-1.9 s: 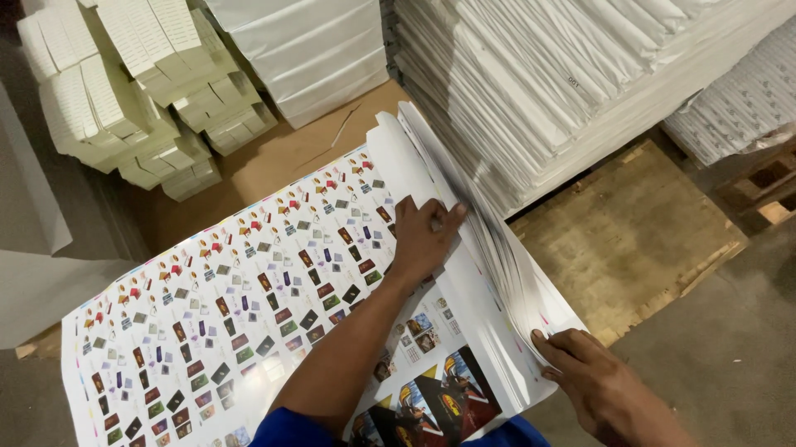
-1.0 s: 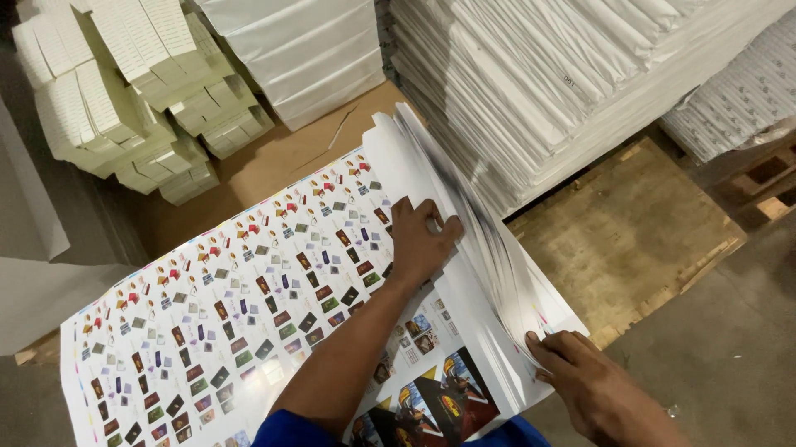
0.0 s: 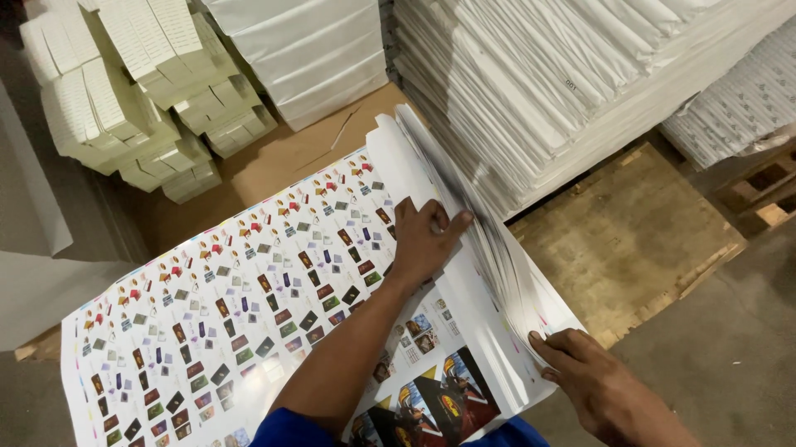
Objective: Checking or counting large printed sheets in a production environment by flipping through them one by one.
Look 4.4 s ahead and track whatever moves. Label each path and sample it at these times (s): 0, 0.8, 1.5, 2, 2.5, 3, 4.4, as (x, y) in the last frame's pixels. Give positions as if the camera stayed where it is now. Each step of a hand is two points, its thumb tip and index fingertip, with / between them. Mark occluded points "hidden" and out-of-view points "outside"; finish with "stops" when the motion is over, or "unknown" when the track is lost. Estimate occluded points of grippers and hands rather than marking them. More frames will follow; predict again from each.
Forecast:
right hand: (550, 374)/(530, 342) (561, 373)/(535, 341) (561, 369)/(539, 339) (562, 369)/(538, 337) (561, 369)/(537, 337) (559, 348)/(553, 328) (556, 368)/(536, 338)

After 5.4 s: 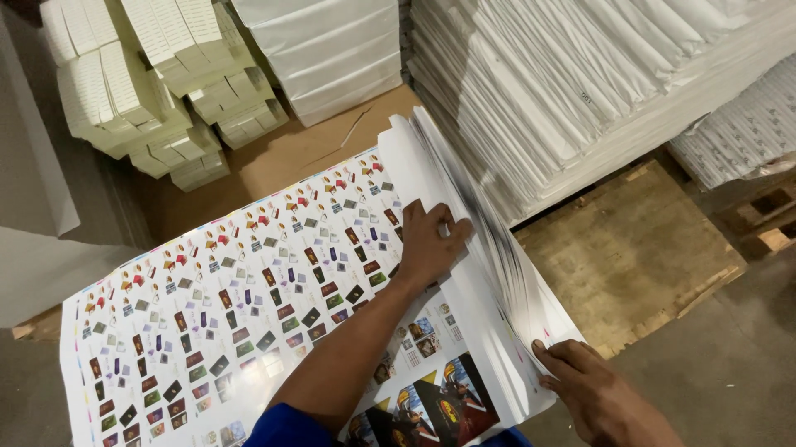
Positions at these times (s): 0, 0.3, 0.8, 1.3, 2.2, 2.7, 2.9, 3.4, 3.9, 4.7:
left hand: (468, 223)/(450, 233) (473, 222)/(452, 237) (461, 228)/(441, 209) (459, 235)/(467, 205) (469, 216)/(450, 245) (468, 218)/(447, 245) (470, 219)/(448, 243) (460, 222)/(446, 236) (451, 227)/(465, 223) (471, 218)/(449, 239)
right hand: (551, 383)/(533, 351) (555, 380)/(536, 352) (554, 382)/(533, 355) (584, 362)/(585, 359) (552, 387)/(532, 357) (554, 386)/(534, 354) (554, 385)/(534, 354) (550, 385)/(526, 358) (565, 372)/(556, 346) (553, 387)/(534, 356)

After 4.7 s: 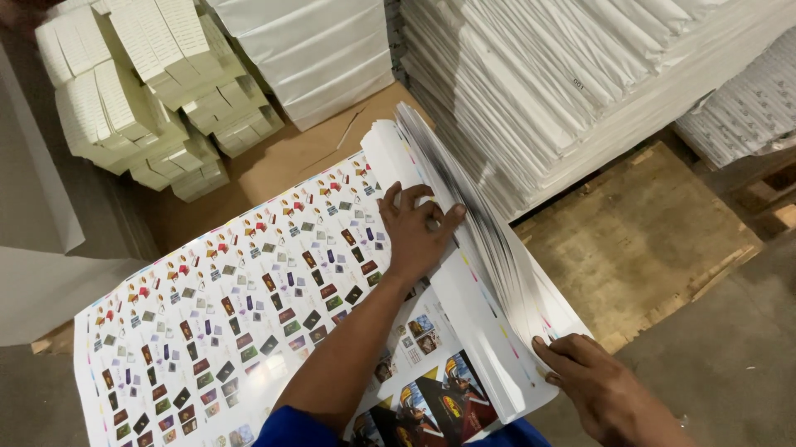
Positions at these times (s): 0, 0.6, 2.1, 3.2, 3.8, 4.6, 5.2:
left hand: (463, 212)/(443, 234) (462, 213)/(440, 235) (451, 226)/(456, 231) (463, 214)/(447, 239) stops
right hand: (554, 377)/(534, 347) (562, 375)/(538, 344) (586, 356)/(581, 348) (568, 380)/(540, 353) (568, 375)/(544, 351) stops

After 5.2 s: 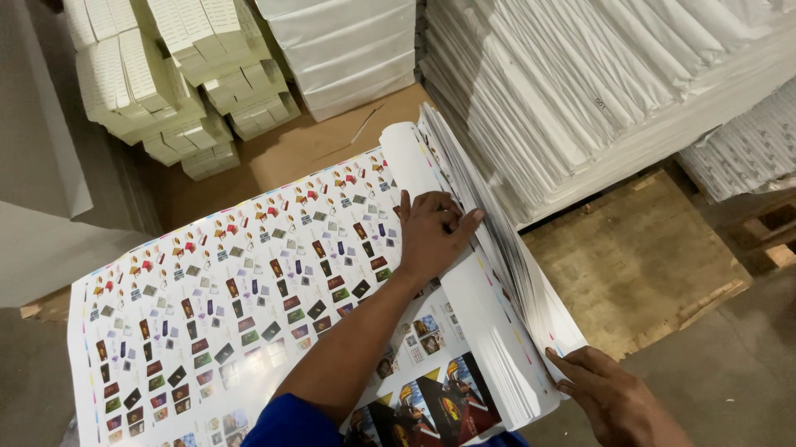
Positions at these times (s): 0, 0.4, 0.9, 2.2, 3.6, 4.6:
left hand: (480, 215)/(458, 241) (478, 217)/(457, 242) (462, 230)/(459, 190) (482, 220)/(452, 243) (479, 220)/(453, 245) (475, 227)/(455, 238)
right hand: (566, 388)/(549, 359) (571, 386)/(550, 356) (596, 359)/(597, 376) (570, 393)/(543, 364) (574, 389)/(552, 357) (561, 388)/(539, 360)

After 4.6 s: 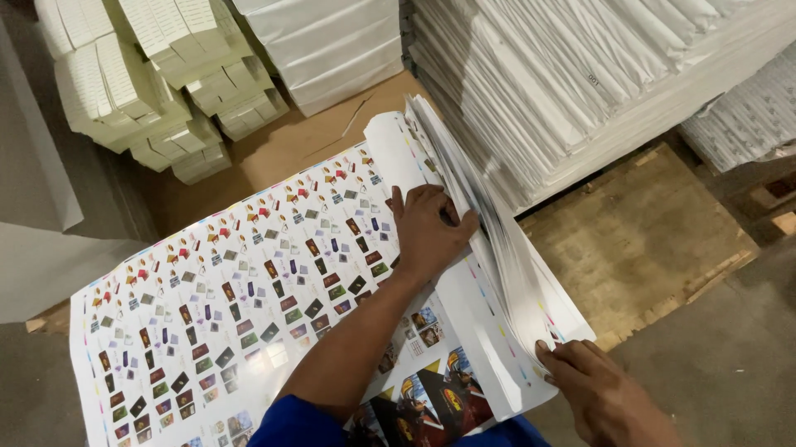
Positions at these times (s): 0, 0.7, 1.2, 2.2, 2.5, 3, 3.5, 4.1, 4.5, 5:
left hand: (469, 219)/(450, 231) (448, 215)/(460, 231) (469, 203)/(455, 233) (477, 215)/(446, 238) (477, 216)/(446, 239) (476, 214)/(446, 237) (476, 213)/(448, 235) (476, 214)/(447, 235) (467, 218)/(448, 236) (462, 224)/(463, 228)
right hand: (561, 377)/(539, 351) (580, 358)/(574, 349) (564, 383)/(541, 359) (566, 376)/(545, 352) (572, 377)/(546, 354) (573, 374)/(547, 351) (571, 374)/(550, 346) (575, 372)/(557, 349) (582, 366)/(567, 343) (586, 349)/(591, 357)

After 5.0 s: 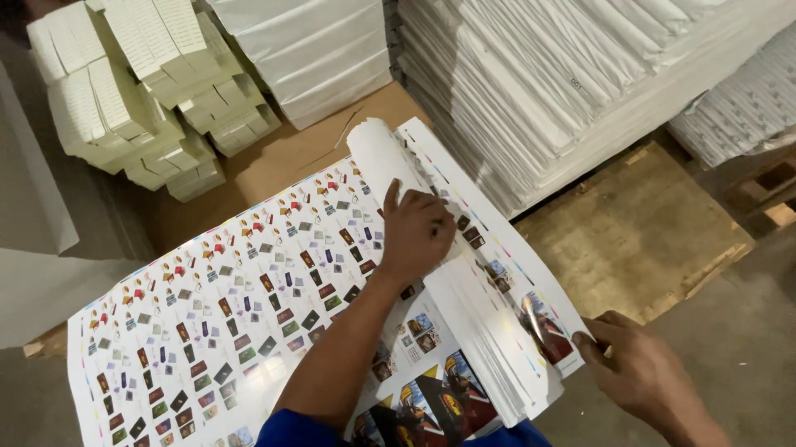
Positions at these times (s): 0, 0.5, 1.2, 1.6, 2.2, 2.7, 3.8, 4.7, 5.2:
left hand: (446, 224)/(447, 229) (444, 217)/(447, 227) (464, 218)/(437, 239) (463, 218)/(437, 237) (460, 220)/(433, 238) (447, 224)/(417, 185) (461, 215)/(434, 234) (450, 222)/(429, 213) (436, 207)/(446, 223)
right hand: (575, 340)/(581, 349) (565, 371)/(543, 349) (556, 373)/(536, 351) (562, 370)/(538, 349) (562, 369)/(537, 347) (564, 353)/(554, 348) (549, 371)/(534, 349) (549, 373)/(532, 347) (558, 368)/(542, 349)

